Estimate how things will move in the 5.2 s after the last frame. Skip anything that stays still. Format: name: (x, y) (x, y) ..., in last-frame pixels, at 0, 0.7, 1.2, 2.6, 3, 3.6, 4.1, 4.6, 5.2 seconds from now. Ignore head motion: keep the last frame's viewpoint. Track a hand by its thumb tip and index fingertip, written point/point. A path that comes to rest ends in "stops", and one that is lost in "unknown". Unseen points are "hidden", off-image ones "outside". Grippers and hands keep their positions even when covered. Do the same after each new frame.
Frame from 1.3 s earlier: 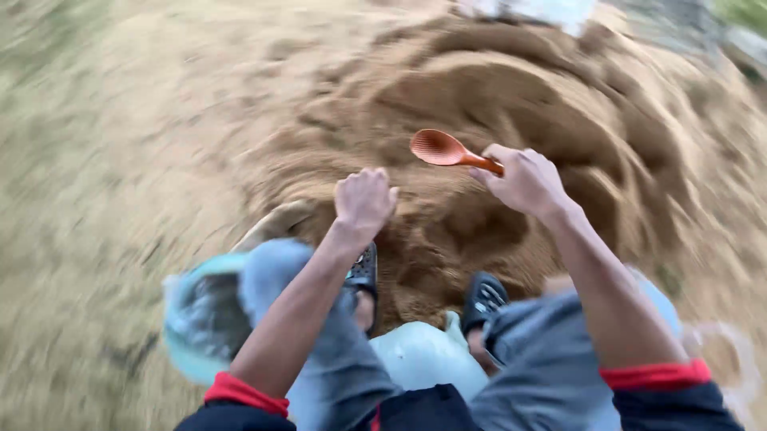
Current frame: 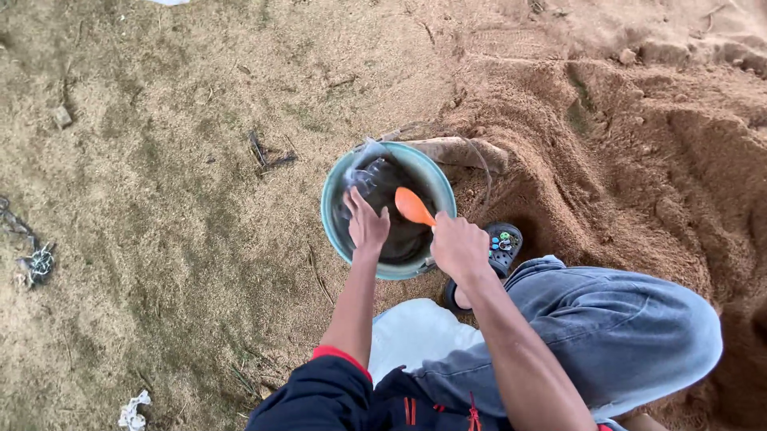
orange plastic rice paddle: (419, 212) (441, 185) (443, 173) outside outside outside outside outside outside
clear plastic bag: (367, 171) (392, 205) (416, 201) outside (765, 411) (762, 388) outside outside outside
left hand: (385, 210)/(355, 188) (393, 216)/(391, 220) (409, 191)/(400, 191) outside (754, 383)/(739, 369) (764, 367)/(756, 348) outside/(758, 393) outside outside
right hand: (439, 235)/(442, 231) (456, 218)/(455, 216) (446, 195)/(455, 191) outside outside outside outside outside outside

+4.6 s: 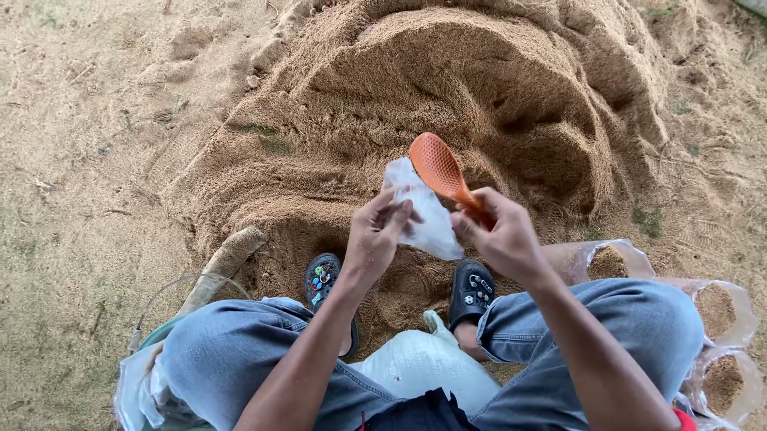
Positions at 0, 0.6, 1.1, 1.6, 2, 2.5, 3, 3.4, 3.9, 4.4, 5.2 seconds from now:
orange plastic rice paddle: (449, 180) (489, 161) (462, 184) (523, 151) (572, 131) (438, 183) (426, 193) (419, 196) (461, 187) (471, 222) (400, 218)
clear plastic bag: (422, 213) (447, 204) (395, 168) (430, 167) (437, 169) (369, 223) (366, 249) (407, 238) (378, 233) (358, 235) (345, 238)
left hand: (411, 203)/(418, 191) (410, 200)/(380, 173) (380, 206)/(369, 182) (352, 201)/(349, 175) (380, 207)/(368, 175) (408, 231)/(430, 224) (414, 246)/(425, 249) (389, 233)/(401, 209) (365, 238)/(377, 209) (359, 242)/(366, 214) (365, 231)/(365, 207)
right hand: (447, 219)/(455, 210) (480, 200)/(474, 205) (440, 226)/(444, 206) (544, 195)/(538, 159) (561, 167)/(549, 155) (427, 221)/(444, 191) (451, 231)/(437, 215) (447, 227)/(431, 218) (470, 206)/(467, 210) (476, 237)/(473, 238) (416, 220)/(420, 221)

